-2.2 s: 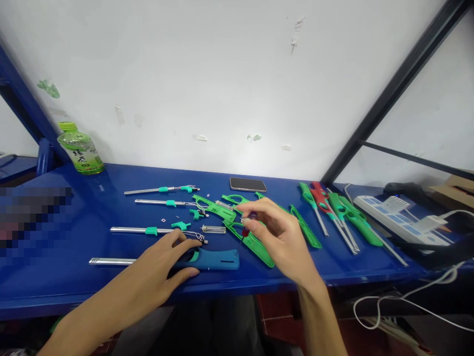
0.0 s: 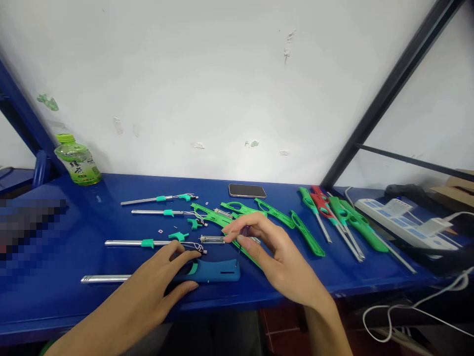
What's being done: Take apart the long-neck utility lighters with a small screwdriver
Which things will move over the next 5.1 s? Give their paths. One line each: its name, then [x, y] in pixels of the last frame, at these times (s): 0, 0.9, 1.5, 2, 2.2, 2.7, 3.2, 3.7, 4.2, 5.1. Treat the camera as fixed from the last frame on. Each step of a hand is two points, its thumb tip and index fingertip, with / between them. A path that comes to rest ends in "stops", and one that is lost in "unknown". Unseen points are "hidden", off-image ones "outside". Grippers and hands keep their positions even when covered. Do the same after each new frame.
small purple-handled screwdriver: [244, 237] [264, 241] [248, 249] [246, 247] [245, 248] [247, 251] [247, 244] [245, 244] [243, 242] [177, 215]
metal lighter neck with teal collar: [106, 279] [106, 279] [106, 279] [99, 290] [99, 289] [103, 285] [88, 302] [83, 309] [84, 313] [61, 313]
left hand: [194, 276]/[201, 253] [196, 274]/[202, 252] [196, 273]/[202, 252] [197, 273]/[201, 252] [197, 274]/[203, 252] [196, 279]/[203, 255] [201, 277]/[205, 253] [203, 277]/[204, 252] [203, 274]/[204, 251] [200, 280]/[206, 254]
right hand: [237, 237]/[229, 235] [233, 248]/[245, 256] [235, 257]/[238, 262] [236, 252]/[236, 256] [236, 252]/[236, 257] [236, 257]/[238, 263] [236, 252]/[240, 257] [237, 247]/[238, 251] [239, 243]/[240, 249] [173, 222]/[181, 218]

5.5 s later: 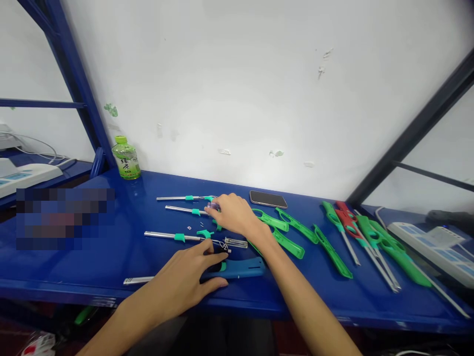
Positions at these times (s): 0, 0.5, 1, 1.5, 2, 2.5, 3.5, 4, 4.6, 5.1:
small purple-handled screwdriver: [213, 206] [284, 271] [295, 264] [294, 260] [288, 262] [277, 261] [339, 251] [328, 254] [317, 247] [268, 260]
blue lighter body shell: [236, 268] [244, 270] [254, 267] [253, 257] [248, 266] [245, 265] [245, 271] [246, 270] [244, 271] [242, 272]
blue lighter cover shell: hidden hidden hidden hidden [255, 262] [251, 262] [318, 235] [311, 249] [315, 251] [320, 253]
metal lighter neck with teal collar: [139, 280] [146, 251] [161, 270] [158, 252] [154, 274] [161, 253] [166, 249] [164, 256] [178, 257] [187, 257]
left hand: [222, 280]/[228, 256] [220, 272]/[233, 248] [219, 282]/[220, 262] [219, 268]/[220, 250] [215, 258]/[225, 265] [195, 254]/[224, 252] [220, 258]/[223, 258] [221, 262]/[225, 264] unknown
right hand: [207, 209]/[215, 217] [252, 279]/[255, 276] [272, 270]/[271, 266] [270, 266]/[264, 256] [266, 268]/[259, 253] [260, 270]/[256, 259] [318, 240]/[317, 259] [315, 250]/[312, 253] [298, 240]/[295, 248] [255, 271]/[255, 268]

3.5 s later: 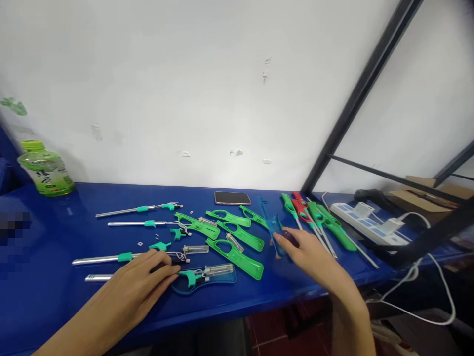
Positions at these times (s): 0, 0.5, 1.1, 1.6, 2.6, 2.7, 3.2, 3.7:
small purple-handled screwdriver: [290, 238] [285, 242] [271, 239] [229, 262] [257, 244] [248, 248] [223, 266] [220, 267]
blue lighter cover shell: [273, 227] [271, 241] [272, 243] stops
clear lighter fuel tank: [219, 269] [219, 269] [219, 269] [216, 270] [236, 247] [227, 251] [201, 275] [198, 279]
metal lighter neck with teal collar: [101, 278] [99, 288] [120, 284] [134, 281] [103, 296] [103, 292] [90, 293] [90, 293]
right hand: [273, 232]/[275, 249] [274, 241]/[273, 245] [254, 236]/[253, 244] [216, 276]/[217, 273] [239, 244]/[238, 250] [231, 247]/[230, 255] [204, 276]/[204, 280] [205, 272]/[203, 280]

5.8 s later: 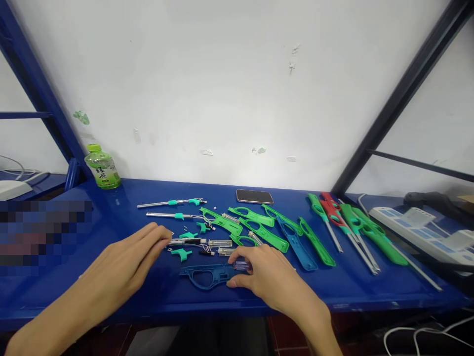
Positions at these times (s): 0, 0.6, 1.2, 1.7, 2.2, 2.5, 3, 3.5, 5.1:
small purple-handled screwdriver: [242, 265] [302, 234] [340, 244] [294, 231] hidden hidden hidden hidden [296, 250]
blue lighter body shell: [213, 274] [216, 259] [224, 254] [221, 244] [224, 237] [225, 236] [223, 238] stops
blue lighter cover shell: [299, 247] [299, 247] [299, 247] [292, 237] [292, 229] [288, 229] stops
clear lighter fuel tank: [226, 252] [226, 252] [226, 252] [227, 234] [224, 227] [223, 227] [223, 227] hidden hidden
metal lighter neck with teal collar: [170, 243] [170, 237] [152, 232] [157, 217] [156, 215] [159, 214] hidden hidden hidden
metal lighter neck with teal collar: [162, 243] [162, 243] [162, 243] [157, 227] [161, 220] stops
green long-neck lighter: [318, 208] [318, 208] [318, 208] [318, 208] [318, 208] [318, 208] [316, 202] [290, 171] [155, 279]
green lighter shell half: [317, 243] [317, 243] [317, 243] [298, 219] [290, 213] [297, 221] stops
green lighter shell half: [221, 222] [221, 222] [221, 222] [228, 216] [227, 212] stops
green lighter shell half: [267, 235] [267, 235] [267, 235] [269, 236] [271, 243] stops
left hand: [169, 242]/[171, 248] [174, 247]/[177, 246] [203, 260]/[214, 237] [208, 246]/[214, 218] [211, 237]/[217, 212] [211, 234]/[218, 213] [171, 198]/[183, 197] [197, 227]/[213, 220] [152, 230]/[158, 253]
right hand: [227, 281]/[228, 264] [284, 226]/[289, 242] [318, 237]/[324, 240] [282, 228]/[285, 220] [283, 214]/[280, 205] [335, 223]/[340, 233] [317, 226]/[325, 229] [335, 230]/[354, 259] [262, 238]/[256, 251]

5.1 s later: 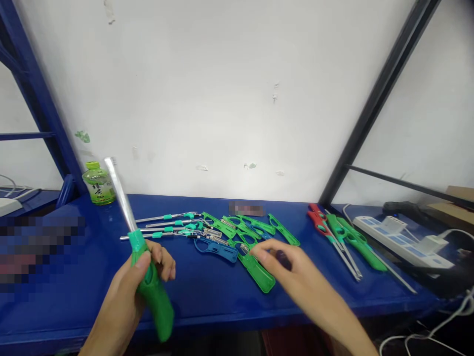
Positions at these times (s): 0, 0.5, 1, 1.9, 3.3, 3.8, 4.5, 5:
small purple-handled screwdriver: [282, 259] [238, 288] [268, 256] [301, 244] [238, 253] [239, 256] [245, 253] [244, 255]
green long-neck lighter: [154, 292] [189, 281] [220, 258] [216, 257] [202, 286] [203, 285] stops
right hand: [252, 248]/[248, 261] [203, 312]/[209, 294] [239, 260]/[255, 261] [292, 220]/[294, 257] [239, 231]/[234, 244] [232, 243]/[225, 244] [243, 239]/[237, 242] [237, 238]/[236, 244]

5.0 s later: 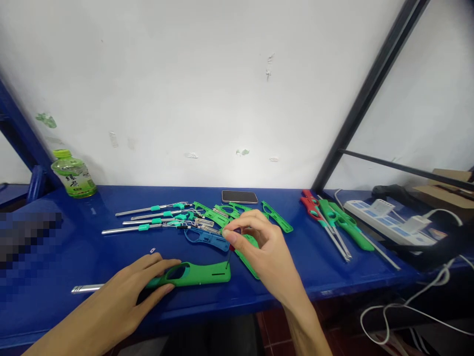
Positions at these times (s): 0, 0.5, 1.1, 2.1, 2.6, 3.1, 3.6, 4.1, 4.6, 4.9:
small purple-handled screwdriver: [233, 244] [234, 238] [233, 240] [235, 238] [234, 235] [238, 235] [240, 232] [236, 234] stops
right hand: [225, 228]/[225, 234] [228, 224]/[225, 224] [226, 236]/[221, 235] [229, 229]/[232, 228] [232, 227]/[223, 223] [226, 235]/[225, 235] [231, 227]/[232, 226] [233, 230]/[222, 221] [226, 235]/[224, 231] [229, 232]/[227, 233]

